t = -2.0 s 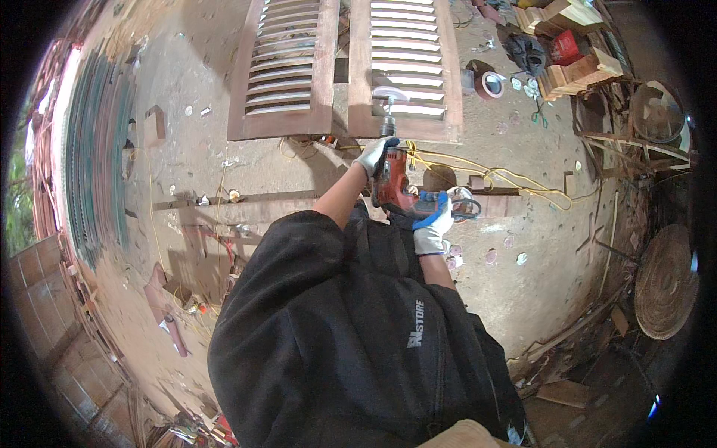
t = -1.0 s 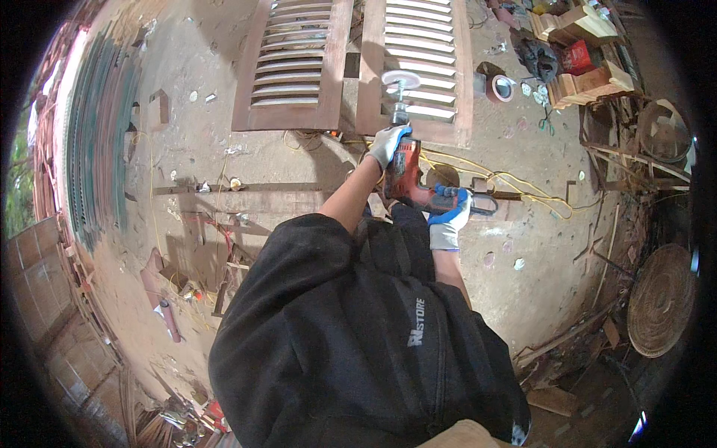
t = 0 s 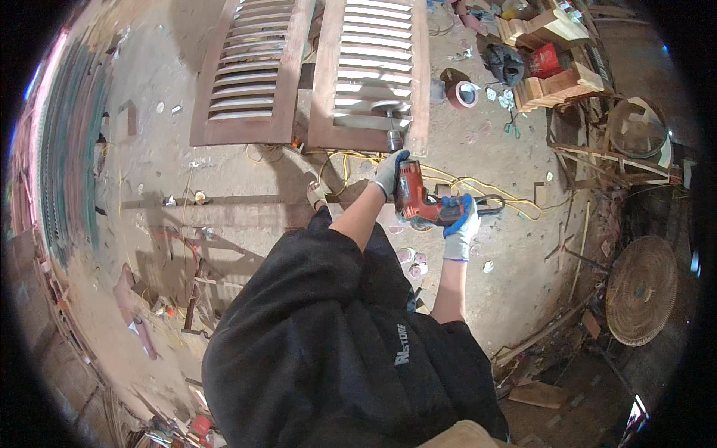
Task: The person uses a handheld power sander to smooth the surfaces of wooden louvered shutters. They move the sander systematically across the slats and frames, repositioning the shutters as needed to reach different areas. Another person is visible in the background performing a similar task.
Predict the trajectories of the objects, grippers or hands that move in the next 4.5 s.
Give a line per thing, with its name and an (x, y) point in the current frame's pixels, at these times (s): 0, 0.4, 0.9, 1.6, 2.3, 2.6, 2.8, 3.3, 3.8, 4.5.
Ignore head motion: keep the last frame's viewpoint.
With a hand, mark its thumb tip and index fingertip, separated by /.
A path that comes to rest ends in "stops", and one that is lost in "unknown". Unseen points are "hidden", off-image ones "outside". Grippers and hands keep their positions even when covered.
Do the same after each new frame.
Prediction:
red power drill with sanding disc: (412, 192) (403, 192) (381, 206) (386, 164) (340, 164) (358, 168) (392, 167) (429, 163) (439, 156) (392, 168)
left hand: (406, 152)/(409, 157) (404, 152)/(405, 160) (392, 164)/(394, 169) (394, 127)/(394, 136) (344, 126)/(348, 130) (362, 129)/(363, 137) (386, 128)/(388, 140) (410, 126)/(416, 135) (422, 118)/(427, 125) (395, 130)/(392, 138)
right hand: (468, 197)/(463, 200) (459, 209)/(452, 210) (434, 231)/(425, 234) (447, 187)/(438, 190) (396, 184)/(390, 188) (422, 180)/(417, 183) (457, 171)/(451, 175) (489, 150)/(485, 156) (502, 156)/(498, 160) (447, 188)/(442, 186)

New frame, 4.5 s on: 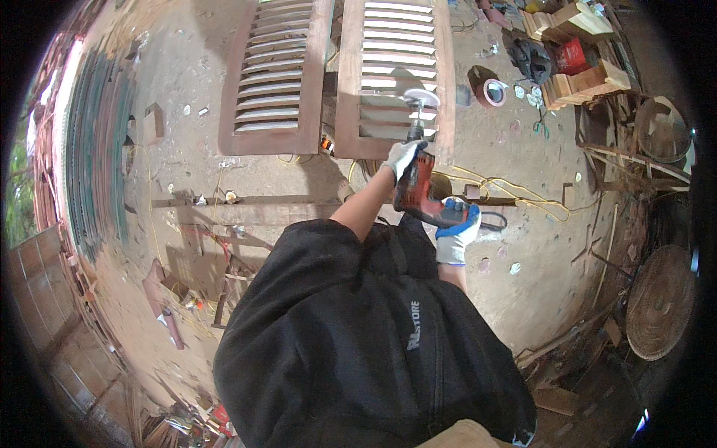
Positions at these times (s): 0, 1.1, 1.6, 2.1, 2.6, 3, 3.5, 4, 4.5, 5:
red power drill with sanding disc: (418, 183) (400, 221) (404, 223) (389, 221) (419, 224) (426, 208) (385, 171) (370, 164) (369, 166) (431, 163)
left hand: (422, 143)/(419, 151) (400, 176)/(401, 182) (402, 178)/(404, 185) (384, 179)/(385, 185) (420, 179)/(419, 189) (425, 162)/(426, 169) (388, 131)/(392, 137) (375, 124)/(379, 132) (372, 123)/(378, 127) (425, 124)/(428, 133)
right hand: (472, 205)/(467, 203) (460, 240)/(450, 242) (469, 233)/(461, 238) (458, 229)/(447, 235) (483, 239)/(476, 244) (496, 224)/(488, 229) (445, 186)/(437, 190) (429, 184)/(423, 188) (427, 174)/(423, 179) (492, 165)/(487, 170)

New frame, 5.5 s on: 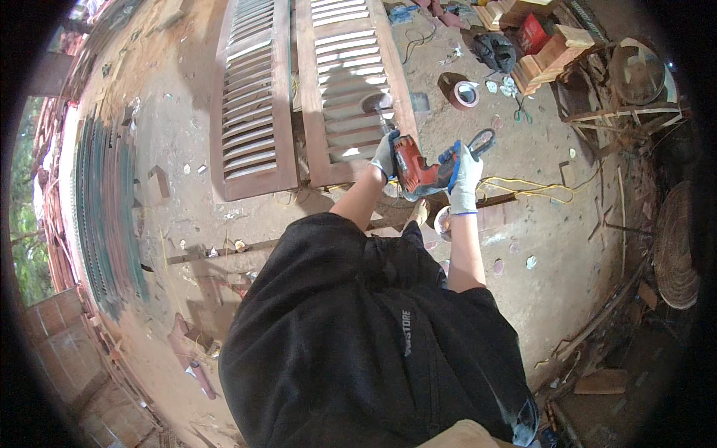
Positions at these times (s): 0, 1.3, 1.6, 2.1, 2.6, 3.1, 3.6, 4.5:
red power drill with sanding disc: (410, 165) (382, 177) (353, 183) (374, 167) (356, 169) (339, 170) (356, 165) (414, 145)
left hand: (400, 130)/(409, 139) (383, 140)/(388, 148) (349, 143)/(354, 151) (369, 126)/(383, 134) (352, 134)/(359, 139) (338, 133)/(343, 138) (353, 127)/(362, 136) (400, 113)/(411, 121)
right hand: (461, 143)/(457, 150) (432, 172)/(427, 177) (401, 173)/(397, 178) (436, 171)/(432, 159) (396, 172)/(394, 170) (374, 184)/(372, 182) (403, 163)/(396, 162) (459, 120)/(460, 122)

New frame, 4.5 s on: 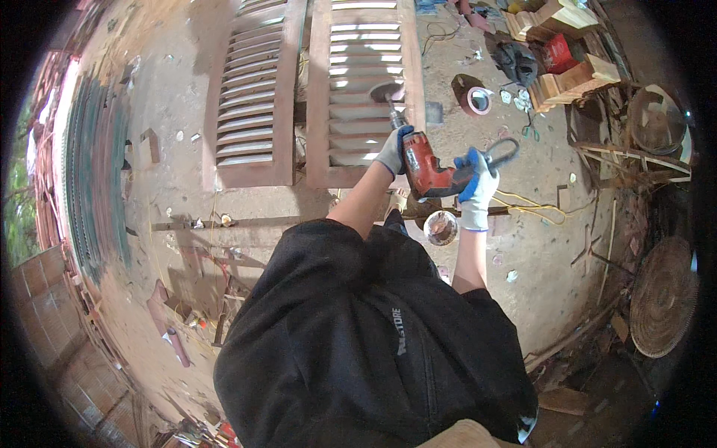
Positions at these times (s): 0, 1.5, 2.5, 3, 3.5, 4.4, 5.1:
red power drill with sanding disc: (421, 165) (369, 158) (335, 157) (426, 150) (422, 154) (347, 144) (367, 142)
left hand: (412, 125)/(423, 135) (369, 120)/(374, 127) (342, 119)/(346, 126) (406, 112)/(419, 119) (412, 113)/(416, 123) (350, 104)/(358, 114) (366, 105)/(373, 116)
right hand: (475, 151)/(475, 154) (424, 159)/(421, 162) (381, 160)/(380, 164) (478, 126)/(476, 131) (486, 153)/(484, 156) (399, 145)/(398, 148) (420, 138)/(417, 145)

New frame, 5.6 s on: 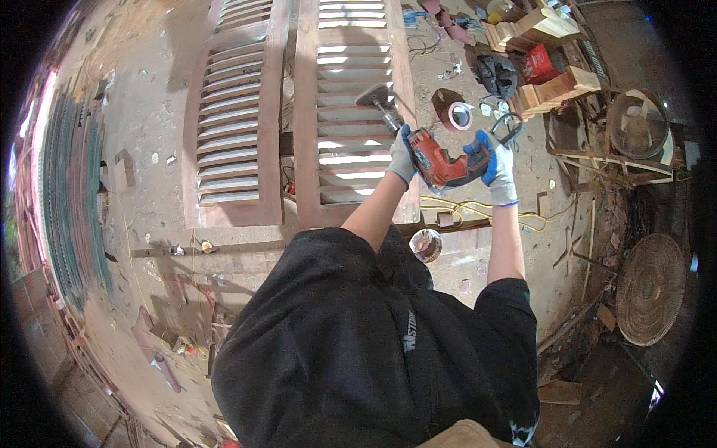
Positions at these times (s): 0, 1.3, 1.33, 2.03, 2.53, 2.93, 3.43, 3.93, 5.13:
red power drill with sanding disc: (431, 159) (343, 168) (347, 167) (400, 155) (426, 151) (419, 173) (367, 180) (349, 141) (413, 140)
left hand: (401, 126)/(417, 131) (347, 126)/(353, 134) (351, 126)/(357, 134) (382, 116)/(395, 124) (403, 115)/(418, 124) (412, 130)/(415, 133) (357, 136)/(370, 143) (351, 104)/(359, 109) (396, 103)/(407, 110)
right hand: (481, 133)/(480, 136) (402, 165)/(399, 169) (405, 165)/(402, 169) (456, 135)/(453, 139) (477, 128)/(475, 128) (482, 184)/(479, 190) (430, 175)/(428, 183) (419, 129)/(415, 133) (474, 121)/(472, 124)

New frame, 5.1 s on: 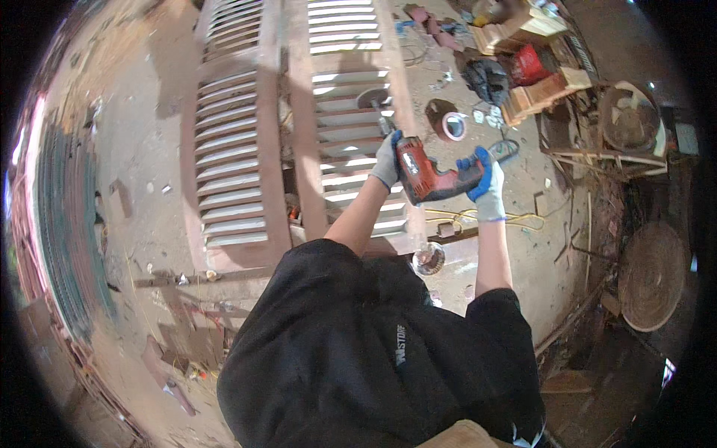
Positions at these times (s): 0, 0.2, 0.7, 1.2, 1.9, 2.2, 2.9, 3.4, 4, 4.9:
red power drill with sanding disc: (417, 170) (408, 169) (425, 163) (352, 166) (354, 163) (342, 165) (414, 149) (430, 148) (393, 152) (376, 137)
left hand: (396, 130)/(407, 137) (387, 133)/(400, 136) (406, 123)/(413, 130) (346, 125)/(355, 133) (349, 121)/(356, 128) (334, 123)/(342, 128) (385, 116)/(395, 121) (401, 113)/(407, 119) (383, 117)/(388, 120) (361, 103)/(369, 105)
right hand: (477, 148)/(475, 151) (470, 144)/(468, 148) (486, 145)/(484, 150) (417, 159)/(415, 165) (413, 162)/(407, 170) (402, 156)/(398, 163) (473, 118)/(468, 122) (487, 120)/(481, 121) (460, 156)/(456, 164) (443, 132)/(441, 142)

